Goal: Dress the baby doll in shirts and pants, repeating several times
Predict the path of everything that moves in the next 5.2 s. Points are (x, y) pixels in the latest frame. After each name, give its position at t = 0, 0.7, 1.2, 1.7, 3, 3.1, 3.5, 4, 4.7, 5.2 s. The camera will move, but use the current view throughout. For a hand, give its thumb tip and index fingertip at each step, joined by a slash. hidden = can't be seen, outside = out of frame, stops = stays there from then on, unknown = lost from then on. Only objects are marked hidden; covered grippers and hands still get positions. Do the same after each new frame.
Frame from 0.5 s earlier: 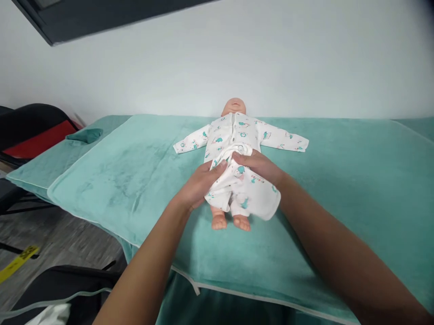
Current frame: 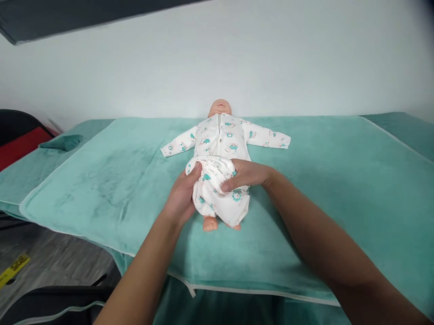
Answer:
white patterned baby pants: (218, 190) (206, 225) (209, 204) (206, 196) (215, 197) (215, 197) (215, 197) (215, 197) (214, 197) (220, 185)
white patterned baby shirt: (220, 137) (220, 137) (220, 137) (220, 137) (220, 137) (220, 137) (220, 135) (222, 146) (225, 138) (225, 138)
left hand: (203, 162)/(213, 161) (193, 230)/(190, 218) unknown
right hand: (218, 192)/(207, 183) (210, 201)/(218, 201) (211, 199)/(201, 193) (209, 185)/(208, 186) (218, 157)/(215, 165) (219, 154)/(221, 157) (224, 156)/(225, 160) (278, 145)/(293, 149) (222, 187)/(227, 183) (234, 154)/(230, 143)

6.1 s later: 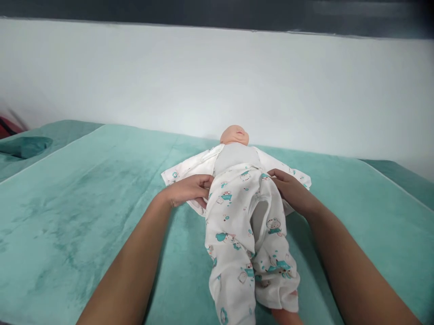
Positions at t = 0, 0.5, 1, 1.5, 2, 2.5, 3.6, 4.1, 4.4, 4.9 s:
white patterned baby pants: (248, 235) (248, 234) (246, 231) (247, 226) (244, 231) (245, 234) (245, 224) (245, 212) stops
baby doll: (242, 199) (244, 195) (242, 193) (243, 192) (241, 195) (240, 197) (239, 191) (240, 186) stops
left hand: (215, 199)/(219, 192) (214, 193)/(215, 185) (215, 189)/(216, 185) (219, 180)/(211, 177) (217, 176)/(210, 170) (222, 178)/(216, 177) (216, 152)/(214, 159) (212, 148)/(208, 152) (214, 148)/(209, 152) (214, 152)/(219, 151)
right hand: (264, 178)/(267, 184) (271, 189)/(267, 178) (265, 189)/(263, 182) (261, 181)/(268, 179) (261, 183)/(265, 176) (261, 174)/(264, 180) (251, 159)/(250, 163) (252, 148)/(257, 153) (248, 149)/(255, 152) (251, 150)/(249, 152)

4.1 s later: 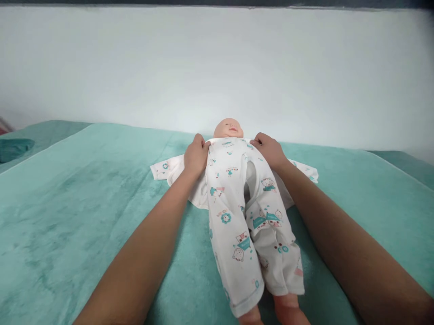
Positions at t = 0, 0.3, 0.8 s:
left hand: (208, 143)/(204, 148) (211, 144)/(206, 148) (211, 148)/(217, 146)
right hand: (252, 142)/(258, 147) (248, 144)/(256, 147) (251, 144)/(249, 147)

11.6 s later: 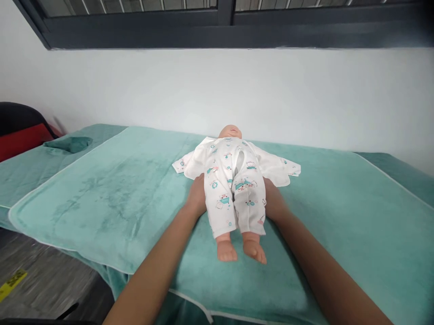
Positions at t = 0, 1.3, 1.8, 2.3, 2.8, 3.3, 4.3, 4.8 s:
white patterned baby pants: (234, 186) (231, 199) (231, 199) (231, 199) (230, 201) (232, 201) (231, 205) (232, 206)
baby doll: (234, 178) (231, 189) stops
right hand: (248, 194)/(248, 194) (283, 173)/(281, 170) (242, 189)/(245, 189) (258, 199)/(261, 205) (232, 255)/(229, 258) (224, 261)/(220, 269) (262, 268)/(256, 265) (261, 286)/(258, 289)

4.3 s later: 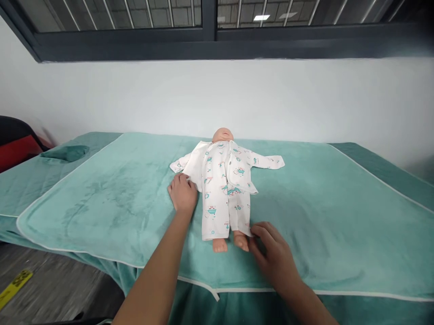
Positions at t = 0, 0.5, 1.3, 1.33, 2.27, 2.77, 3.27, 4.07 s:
right hand: (254, 238)/(249, 236) (254, 250)/(251, 253) (237, 189)/(233, 188) (235, 178)/(231, 175) unknown

